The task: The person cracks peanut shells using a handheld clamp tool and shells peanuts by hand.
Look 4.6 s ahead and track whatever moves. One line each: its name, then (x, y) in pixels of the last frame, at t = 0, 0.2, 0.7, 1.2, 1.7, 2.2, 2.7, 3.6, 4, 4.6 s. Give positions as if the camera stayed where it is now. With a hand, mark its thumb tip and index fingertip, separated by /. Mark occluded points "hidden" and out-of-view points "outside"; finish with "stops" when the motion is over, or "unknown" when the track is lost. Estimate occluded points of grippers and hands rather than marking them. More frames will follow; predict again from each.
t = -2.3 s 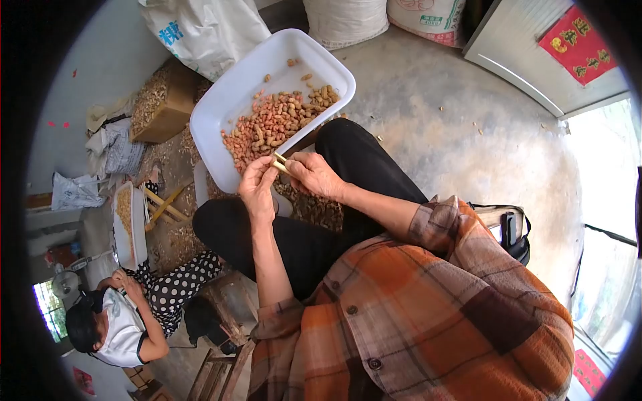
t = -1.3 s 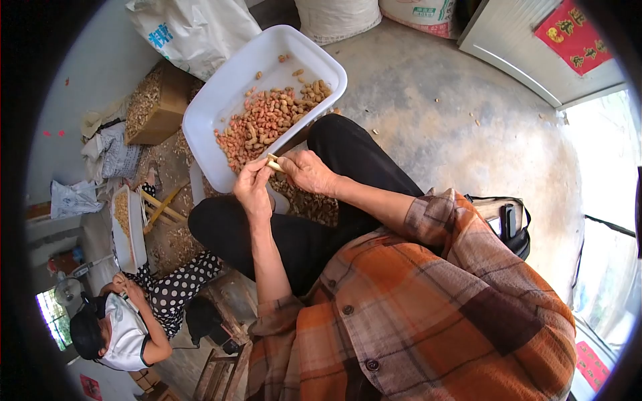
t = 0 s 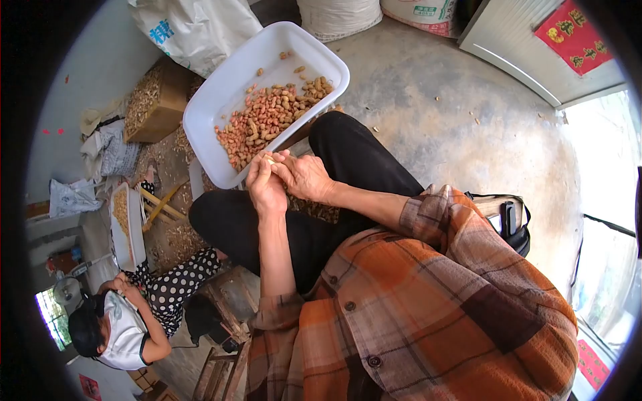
bamboo clamp tool with red handle: (272, 161) (273, 160) (274, 159) (276, 162) (276, 165) (278, 169) (275, 171) (275, 169) (275, 169) (280, 171)
peanut pod: (267, 157) (269, 156) (268, 157) (268, 161) (266, 163) (268, 164) (264, 170) (267, 170) stops
left hand: (262, 158)/(270, 152) (263, 157)/(272, 150) (263, 162)/(267, 157) (263, 162)/(269, 158) (256, 167)/(266, 154) (267, 166)/(273, 165) (259, 170)/(271, 175) (259, 171)/(272, 172) (262, 170)/(274, 169) (272, 168)/(274, 175)
right hand: (277, 169)/(273, 162) (276, 164)/(278, 163) (278, 164)/(286, 168) (278, 168)/(288, 165) (278, 173)/(290, 171) (278, 180)/(292, 173) (281, 179)/(293, 173) (279, 177)/(292, 176) (276, 179)/(293, 172) (280, 184)/(294, 176)

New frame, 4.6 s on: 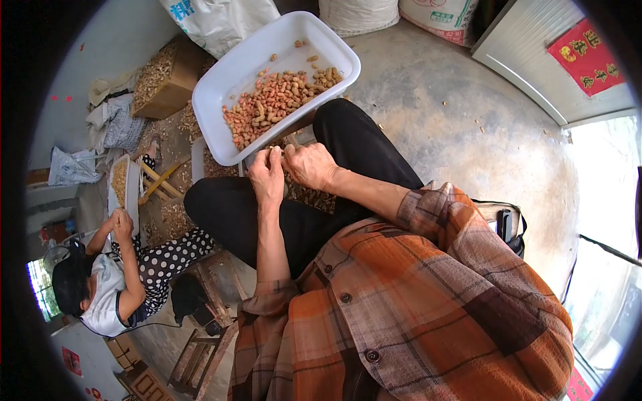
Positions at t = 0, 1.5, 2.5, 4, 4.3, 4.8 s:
bamboo clamp tool with red handle: (283, 151) (274, 152) (276, 149) (274, 150) (276, 146) (281, 138)
peanut pod: (274, 148) (263, 148) (267, 148) (265, 150) (263, 152) (254, 153)
left hand: (276, 147)/(277, 155) (261, 149)/(265, 140) (267, 152)/(269, 142) (257, 151)/(267, 143) stops
right hand: (281, 163)/(296, 158) (284, 154)/(287, 156) (278, 154)/(291, 161) (276, 152)/(285, 163) (278, 149)/(282, 162) (282, 139)/(290, 159)

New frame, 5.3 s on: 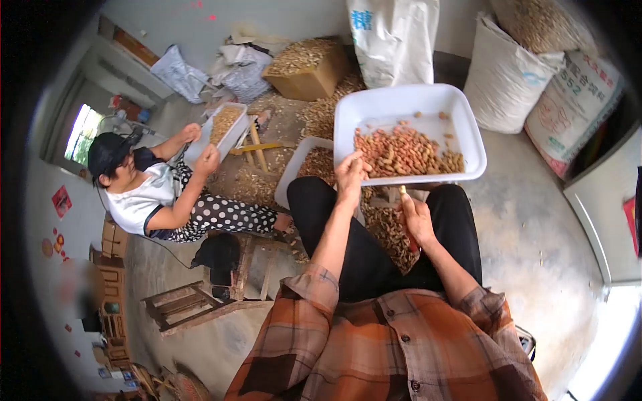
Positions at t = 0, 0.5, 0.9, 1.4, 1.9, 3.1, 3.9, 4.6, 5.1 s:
peanut pod: hidden hidden hidden hidden (373, 148) (387, 186) (387, 191) (389, 190) (393, 189)
left hand: (360, 159)/(363, 153) (387, 195)/(389, 193) (384, 157)/(386, 155) (393, 152)/(387, 152) (372, 151)/(373, 148) (381, 180)/(388, 183) (385, 187)/(386, 190) (385, 185)/(392, 187) (390, 188)/(396, 190)
right hand: (405, 194)/(399, 211) (417, 196)/(406, 207) (409, 198)/(407, 205) (410, 199)/(408, 205) (403, 194)/(398, 201) (397, 197)/(397, 201) (395, 202)/(398, 201) (397, 201)/(401, 204) (397, 201)/(393, 193)

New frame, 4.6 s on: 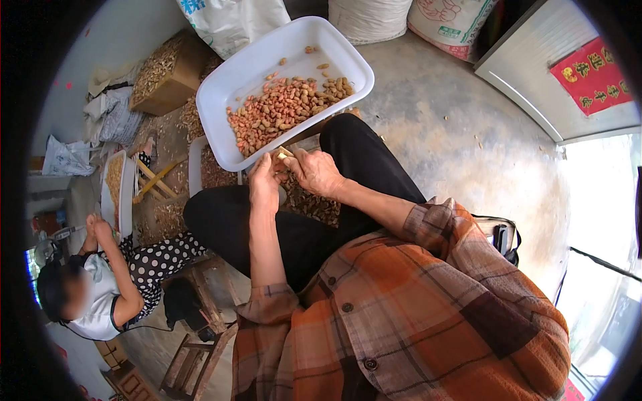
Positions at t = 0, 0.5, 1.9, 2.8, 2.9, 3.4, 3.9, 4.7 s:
bamboo clamp tool with red handle: (286, 155) (288, 154) (287, 154) (285, 157) (286, 157) (294, 147) (295, 143) (289, 160)
left hand: (269, 152)/(278, 150) (275, 152)/(283, 151) (275, 156)/(280, 151) (275, 159)/(277, 155) (275, 158)/(277, 153) (281, 161)/(285, 155) (279, 159)/(287, 158) (280, 161)/(286, 161)
right hand: (288, 162)/(296, 162) (288, 162)/(282, 156) (292, 164)/(293, 164) (288, 164)/(292, 167) (289, 162)/(292, 165) (286, 159)/(292, 157) (287, 153)/(297, 154) (288, 172)/(292, 166)

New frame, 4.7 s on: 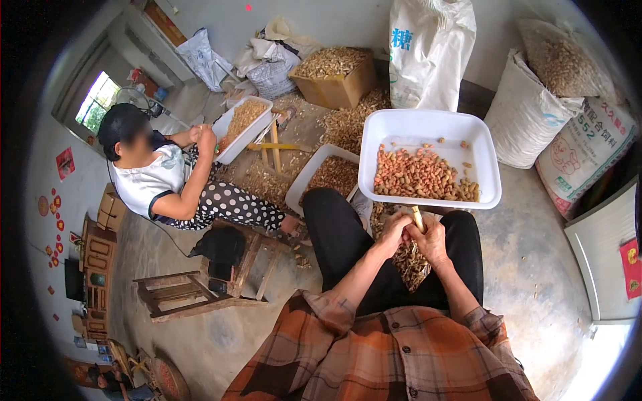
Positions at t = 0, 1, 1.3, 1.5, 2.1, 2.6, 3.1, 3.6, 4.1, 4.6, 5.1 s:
bamboo clamp tool with red handle: (418, 220) (418, 204) (423, 206) (424, 209) (434, 206) (432, 205) (437, 203) (444, 205) (444, 185) (444, 190) (428, 205)
peanut pod: hidden hidden hidden hidden hidden hidden hidden (424, 208) (415, 179) (413, 182) (418, 200)
left hand: (410, 215)/(414, 219) (417, 210)/(422, 215) (423, 210)/(425, 215) (415, 204)/(425, 213) (416, 208)/(418, 221) (411, 204)/(418, 218) (412, 202)/(420, 215) (417, 198)/(420, 218) (410, 174)/(421, 188) (408, 179)/(418, 189) (413, 196)/(419, 206)
right hand: (413, 227)/(417, 225) (414, 211)/(408, 216) (417, 215)/(409, 217) (415, 214)/(412, 218) (422, 204)/(420, 214) (420, 204)/(420, 211) (425, 201)/(422, 209) (433, 202)/(428, 212) (431, 181)/(426, 188) (431, 188)/(428, 194) (419, 204)/(419, 209)

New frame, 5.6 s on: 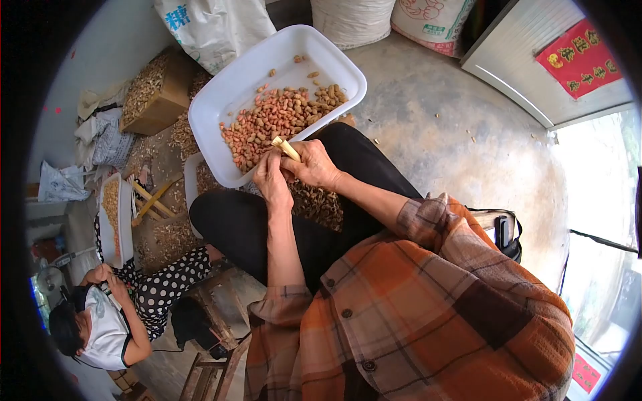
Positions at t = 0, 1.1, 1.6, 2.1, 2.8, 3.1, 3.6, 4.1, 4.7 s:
bamboo clamp tool with red handle: (289, 150) (303, 115) (286, 160) (287, 159) (287, 162) (293, 162) (300, 166) (295, 171) (290, 156)
left hand: (272, 148)/(283, 148) (238, 160)/(252, 154) (271, 167)/(276, 170) (285, 160)/(285, 165) (284, 161)/(285, 166) (288, 157)/(285, 167) (291, 156)/(287, 164) (285, 152)/(285, 162) (272, 137)/(273, 148)
right hand: (282, 159)/(288, 161) (287, 121)/(293, 132) (293, 165)/(296, 169) (290, 164)/(295, 175) (288, 164)/(289, 181) (293, 164)/(293, 179) (294, 163)/(294, 180) (294, 163)/(294, 170) (295, 166)/(299, 150)

